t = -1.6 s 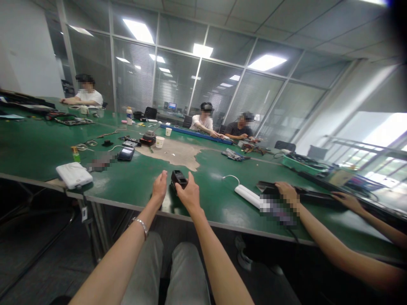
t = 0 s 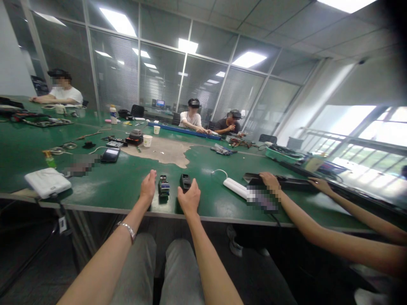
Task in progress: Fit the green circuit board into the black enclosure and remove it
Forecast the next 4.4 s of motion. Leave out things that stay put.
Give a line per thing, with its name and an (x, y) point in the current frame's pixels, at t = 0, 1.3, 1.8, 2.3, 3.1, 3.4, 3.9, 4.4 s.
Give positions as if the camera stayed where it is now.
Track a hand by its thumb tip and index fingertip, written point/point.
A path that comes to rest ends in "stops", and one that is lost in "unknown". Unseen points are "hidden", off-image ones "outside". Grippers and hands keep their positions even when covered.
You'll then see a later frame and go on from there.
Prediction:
black plastic enclosure: (186, 184) (163, 183) (164, 183) (179, 177) (184, 184) (182, 181) (169, 179) (164, 184)
right hand: (182, 188)/(195, 179) (160, 190)/(172, 177) (160, 188)/(172, 177) (177, 180)/(189, 172) (181, 189)/(193, 180) (179, 184)/(191, 176) (166, 182)/(178, 171) (161, 189)/(173, 176)

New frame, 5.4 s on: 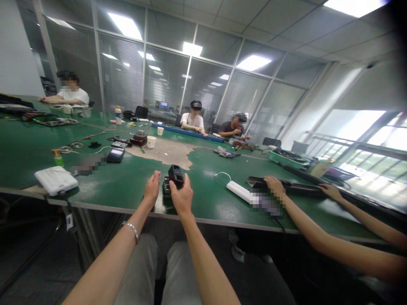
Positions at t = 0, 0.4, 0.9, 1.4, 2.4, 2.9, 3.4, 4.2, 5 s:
black plastic enclosure: (177, 178) (188, 183) (185, 186) (185, 186) (168, 184) (169, 185) (180, 181) (185, 187) (174, 180)
right hand: (173, 182)/(186, 174) (185, 187)/(197, 181) (182, 191)/(196, 183) (183, 190)/(195, 182) (165, 188)/(179, 177) (166, 191)/(177, 179) (178, 183)/(190, 175) (182, 193)/(195, 182) (172, 183)/(183, 173)

